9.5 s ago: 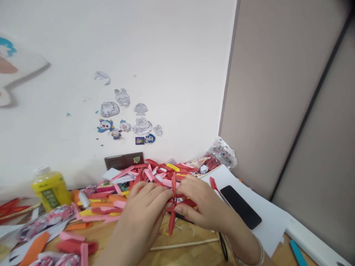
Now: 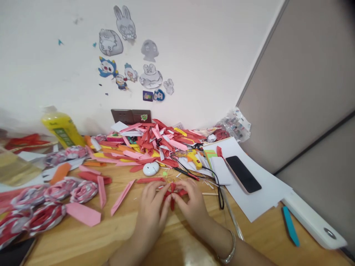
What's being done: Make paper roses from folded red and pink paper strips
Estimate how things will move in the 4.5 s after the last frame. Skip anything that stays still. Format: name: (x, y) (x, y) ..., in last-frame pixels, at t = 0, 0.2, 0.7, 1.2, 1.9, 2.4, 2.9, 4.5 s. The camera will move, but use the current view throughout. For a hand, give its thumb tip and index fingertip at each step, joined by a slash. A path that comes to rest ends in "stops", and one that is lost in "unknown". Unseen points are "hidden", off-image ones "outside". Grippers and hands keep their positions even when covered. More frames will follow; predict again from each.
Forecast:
red folded paper flower: (172, 192) (172, 194) (172, 194) (173, 202) (175, 205) (177, 206) (177, 207) (166, 204)
clear tea bottle with green label: (14, 168) (14, 168) (14, 168) (14, 168) (14, 168) (14, 168) (14, 168) outside
left hand: (168, 196)/(172, 186) (168, 197)/(172, 190) (169, 196)/(171, 193) (173, 195)/(170, 198) (173, 195)/(171, 201) (172, 197)/(175, 202) (174, 199)/(174, 209) outside
right hand: (175, 193)/(174, 189) (174, 196)/(173, 193) (175, 197)/(172, 194) (175, 202)/(175, 195) (177, 199)/(179, 197) (179, 199)/(177, 200) (179, 202)/(177, 203) (175, 195)/(169, 200)

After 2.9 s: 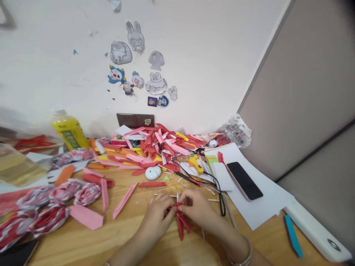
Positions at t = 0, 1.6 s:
red folded paper flower: (179, 213) (168, 209)
clear tea bottle with green label: (19, 168) outside
left hand: (176, 204)/(175, 215) outside
right hand: (180, 208)/(179, 209) (177, 200)/(170, 205)

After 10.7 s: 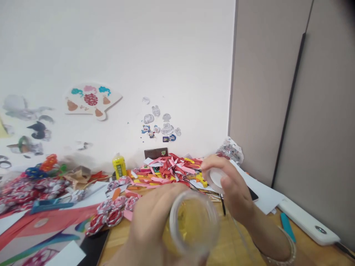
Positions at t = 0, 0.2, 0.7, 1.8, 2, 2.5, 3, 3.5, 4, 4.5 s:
red folded paper flower: hidden hidden (187, 211) (187, 211) (187, 211) (187, 211) (187, 211) (185, 207) (184, 224) (182, 224)
clear tea bottle with green label: (187, 228) (180, 210) (165, 234) (161, 193) (158, 191) (148, 182) (148, 178) stops
white bottle cap: (216, 177) hidden hidden hidden hidden (143, 164) stops
left hand: (201, 233)/(197, 202) (194, 208)/(191, 192) (171, 218)/(181, 202) (170, 177)/(168, 172) (166, 177)/(165, 172) (150, 168)/(148, 165) (149, 175)/(141, 170) (179, 214)/(183, 204) (180, 210)/(183, 210) (182, 213)/(184, 209)
right hand: (222, 176)/(202, 171) (190, 177)/(174, 174) (155, 175)/(157, 189) (162, 159)/(161, 162) (158, 159)/(154, 161) (173, 170)/(170, 163) (191, 190)/(186, 185) (193, 210)/(188, 209) (187, 219)/(185, 224) (185, 218)/(181, 223)

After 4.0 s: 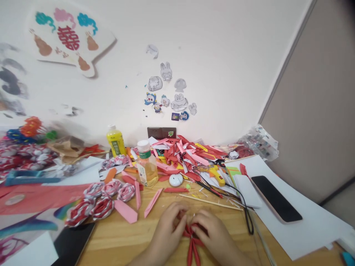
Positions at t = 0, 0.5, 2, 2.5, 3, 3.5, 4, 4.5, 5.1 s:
red folded paper flower: (191, 238) (191, 244) (190, 246) (189, 240) (191, 243) (192, 236) (198, 223) (190, 226) (194, 219)
left hand: (186, 215)/(190, 215) (191, 225)/(193, 215) (194, 227)/(188, 223) (193, 223)/(186, 219) (192, 224)/(187, 220) (191, 219)/(185, 217) (191, 221)/(187, 223) (192, 219)/(193, 216) (190, 223)/(192, 219)
right hand: (195, 226)/(191, 232) (193, 230)/(187, 236) (193, 235)/(188, 242) (193, 232)/(187, 240) (195, 233)/(187, 241) (199, 228)/(187, 226) (201, 213)/(197, 210) (194, 221)/(192, 215) (196, 220)/(196, 221)

